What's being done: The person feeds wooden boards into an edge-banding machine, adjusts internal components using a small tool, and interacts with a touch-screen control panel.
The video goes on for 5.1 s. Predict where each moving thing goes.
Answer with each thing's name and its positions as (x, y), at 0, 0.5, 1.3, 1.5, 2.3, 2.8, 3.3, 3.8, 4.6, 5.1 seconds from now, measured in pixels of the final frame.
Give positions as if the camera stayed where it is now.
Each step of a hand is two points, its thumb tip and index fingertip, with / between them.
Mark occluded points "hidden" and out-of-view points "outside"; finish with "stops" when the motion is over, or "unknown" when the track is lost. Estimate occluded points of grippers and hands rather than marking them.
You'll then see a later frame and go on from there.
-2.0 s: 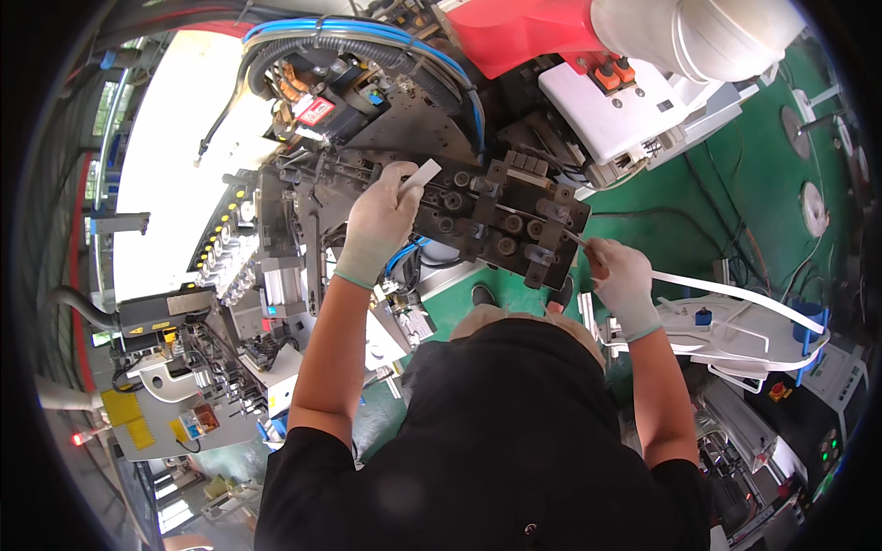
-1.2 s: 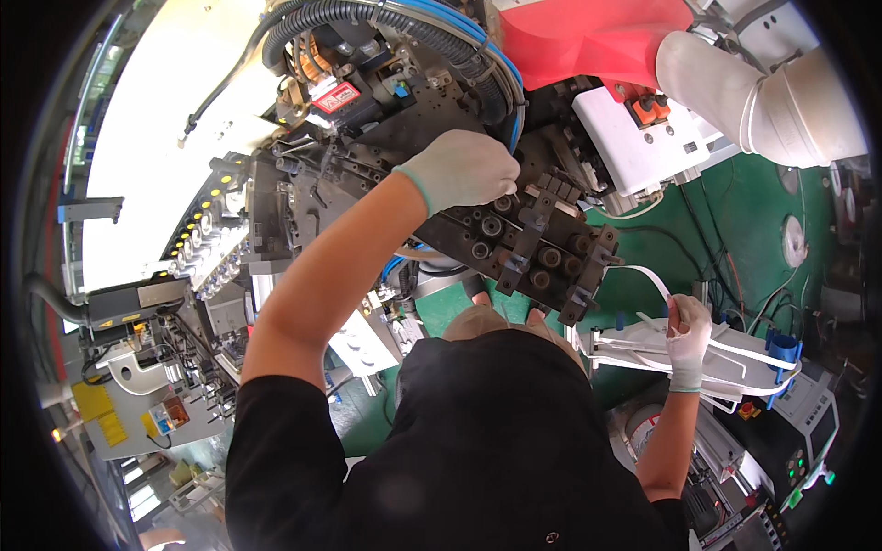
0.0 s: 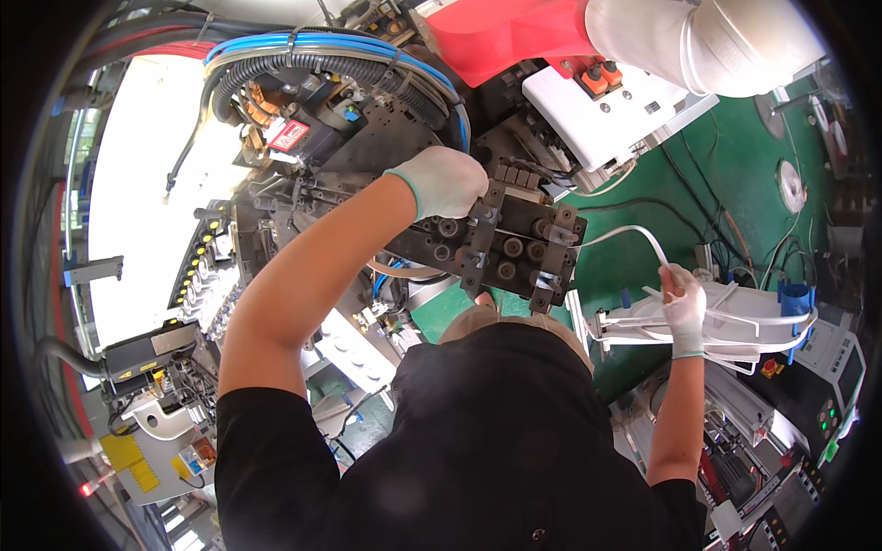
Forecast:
short white edge-band offcut: (405, 273) (403, 277) (397, 286) (387, 293) (382, 301) (379, 305) hidden hidden hidden (304, 357)
long white edge-banding strip: (641, 230) (628, 266) (645, 267) (703, 288) (713, 289) stops
left hand: (456, 198)/(460, 198) (458, 201)/(462, 200) (454, 193)/(448, 190) (402, 206)/(401, 196) (482, 273)/(494, 275) (360, 331)/(375, 327) (297, 332)/(293, 336) (311, 348)/(299, 345) (297, 341)/(294, 344) (250, 324)/(274, 334)
right hand: (665, 276)/(666, 270) (656, 287)/(655, 264) (669, 293)/(672, 290) (616, 281)/(617, 275) (658, 263)/(655, 249) (500, 304)/(508, 288) (531, 271)/(533, 271) (570, 278)/(562, 281) (436, 289)/(442, 284) (404, 278)/(399, 263)

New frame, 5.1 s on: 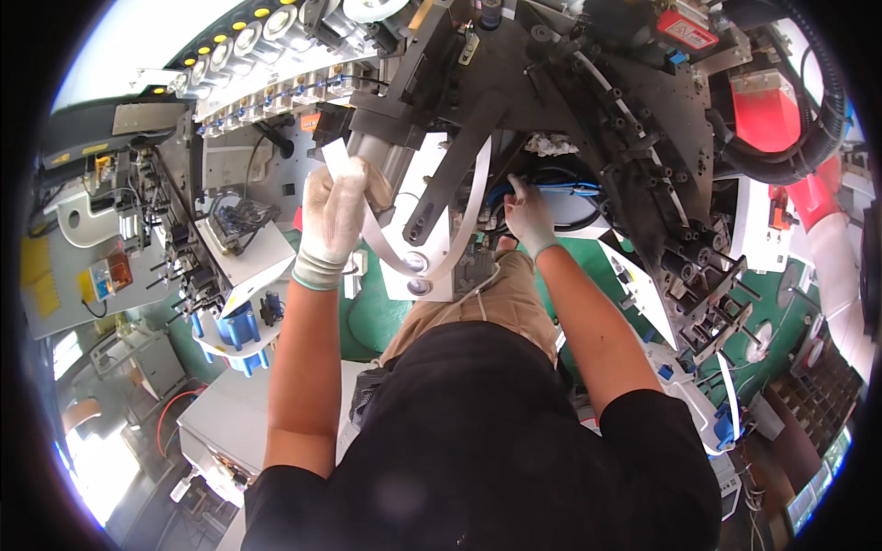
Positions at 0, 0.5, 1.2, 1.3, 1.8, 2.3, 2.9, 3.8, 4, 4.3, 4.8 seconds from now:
short white edge-band offcut: (438, 271) (353, 294) (323, 239) (339, 281) (330, 273) (305, 265) (242, 245) (267, 208) (266, 219) (267, 216) (265, 207)
hooked tool with black and teal handle: hidden (320, 195) (320, 195) (320, 195) (313, 183) (274, 195) (161, 227) outside outside outside outside
left hand: (356, 162)/(382, 199) (301, 314)/(335, 355) (356, 221)/(349, 217) (367, 217)/(358, 215) (351, 213)/(342, 206) (341, 214)/(345, 220) (292, 298)/(309, 290) (400, 226)/(391, 213) (394, 227)/(391, 215) (391, 228)/(392, 214) (384, 227)/(388, 212)
right hand: (507, 198)/(511, 179) (561, 235)/(560, 230) (516, 273)/(522, 263) (537, 287)/(545, 281) (510, 302)/(518, 286) (419, 312)/(424, 291) (283, 280)/(280, 248) outside outside outside outside

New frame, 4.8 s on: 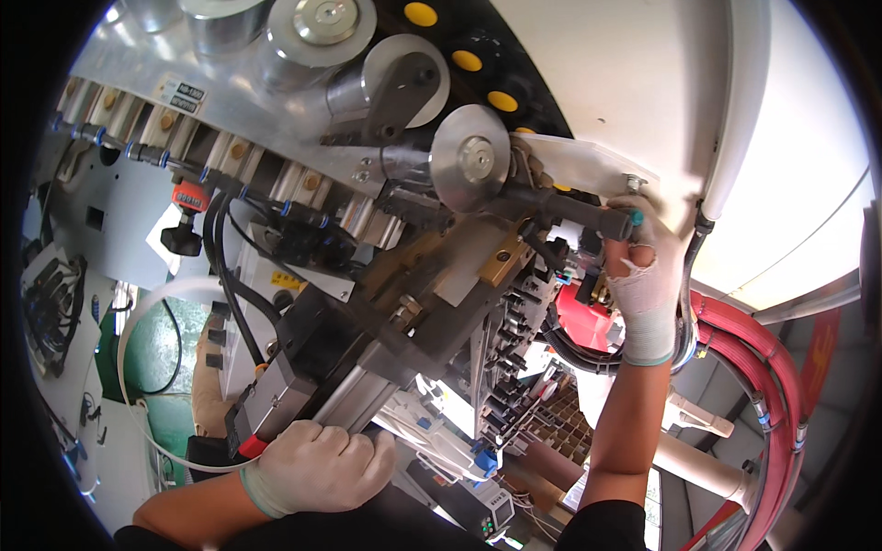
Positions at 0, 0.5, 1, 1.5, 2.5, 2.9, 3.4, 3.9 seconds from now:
short white edge-band offcut: (121, 358) (125, 356) (127, 356) (133, 351) (126, 341) (125, 339) (122, 351) (123, 349)
hooked tool with black and teal handle: (631, 218) (624, 226) (640, 249) (593, 230) (623, 223) (634, 226) (653, 243) (640, 235)
right hand: (617, 219)/(616, 205) (608, 225)/(614, 215) (624, 233)/(631, 230) (597, 226)/(605, 219) (615, 213)/(622, 224) (622, 216)/(629, 223) (631, 223)/(638, 217) (619, 220)/(620, 217)

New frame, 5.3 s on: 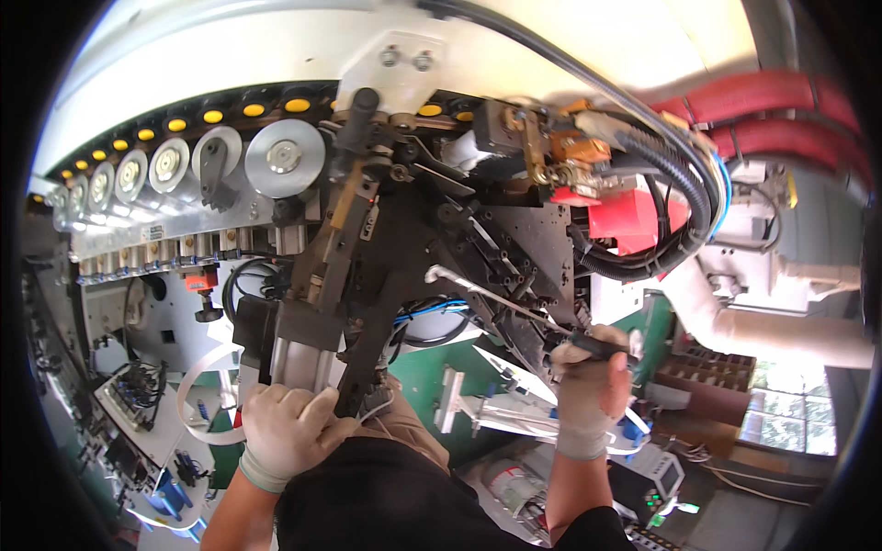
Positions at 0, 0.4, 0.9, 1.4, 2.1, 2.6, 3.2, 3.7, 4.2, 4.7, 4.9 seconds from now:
short white edge-band offcut: (183, 397) (323, 458) (275, 449) (281, 497) (310, 496) (444, 533) (536, 505) (635, 464) (648, 425) (651, 405) (654, 397)
hooked tool with black and teal handle: (531, 314) (436, 379) (448, 385) hidden hidden hidden hidden hidden hidden hidden hidden
white and blue reel stand: (531, 417) (531, 417) (531, 417) (531, 417) (531, 417) (531, 417) (531, 417) (599, 430) (591, 426) (598, 407) (599, 400)
left hand: (345, 419)/(330, 400) (314, 384)/(305, 391) (297, 488)/(292, 484) (284, 517)/(287, 513) (294, 509)/(301, 502) (498, 481)/(501, 482) (561, 468)/(556, 464) (603, 451)/(610, 436) (595, 442)/(605, 432) (601, 422)/(607, 412) (601, 414)/(606, 405)
right hand: (626, 357)/(600, 326) (507, 383)/(479, 373) (529, 384)/(494, 378) (259, 462)/(240, 437) (279, 469)/(270, 451) (427, 530)/(422, 514) (523, 510)/(514, 504) (623, 464)/(619, 459) (640, 429)/(635, 423) (644, 413)/(643, 406) (644, 408)/(644, 402)

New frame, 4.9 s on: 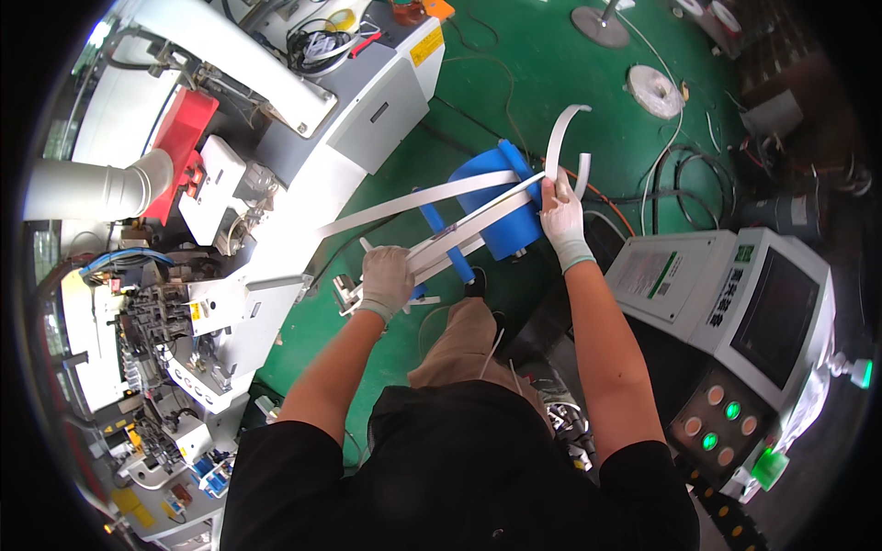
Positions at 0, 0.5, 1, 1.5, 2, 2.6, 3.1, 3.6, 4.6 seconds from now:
short white edge-band offcut: (558, 138) (547, 147) (611, 138) (602, 148) (666, 122) (549, 80) (336, 43) hidden hidden
white and blue reel stand: (452, 237) (439, 235) (445, 228) (456, 191) (455, 193) (413, 27) (413, 27) (413, 27) hidden
left hand: (408, 272)/(407, 253) (391, 260)/(389, 246) (399, 271)/(378, 250) (497, 163)/(461, 170) (501, 169)/(470, 172) (544, 72)/(515, 54) (324, 61)/(329, 73) (489, 53)/(478, 67) outside
right hand: (546, 179)/(550, 167) (552, 176)/(546, 179) (626, 170)/(624, 160) (621, 157)/(619, 162) (668, 137)/(667, 141) (581, 81)/(571, 75) (546, 6)/outside (609, 81)/(610, 82) outside

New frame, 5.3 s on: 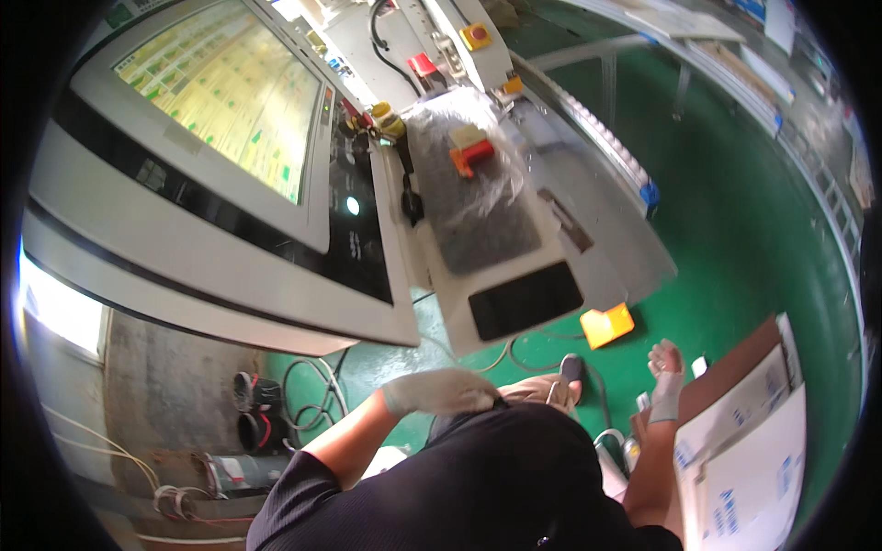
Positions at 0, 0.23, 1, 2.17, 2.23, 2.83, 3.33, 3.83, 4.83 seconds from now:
white board with blue print: (678, 25) (678, 25) (678, 25) (678, 25) (678, 25) (678, 25) (678, 25) outside outside
left hand: (486, 398)/(495, 388) (477, 266)/(508, 257) (437, 195)/(414, 177) (533, 120)/(514, 94) (582, 115)/(565, 90) (714, 119)/(706, 117) (681, 57)/(671, 53) (655, 41)/(647, 44) (618, 18)/(617, 20)
right hand: (670, 346)/(663, 342) (677, 281)/(678, 273) (628, 204)/(630, 173) (698, 216)/(691, 206) (714, 222)/(710, 213) (770, 163)/(766, 164) (750, 74)/(747, 76) (694, 37)/(691, 33) (629, 15)/(631, 14)

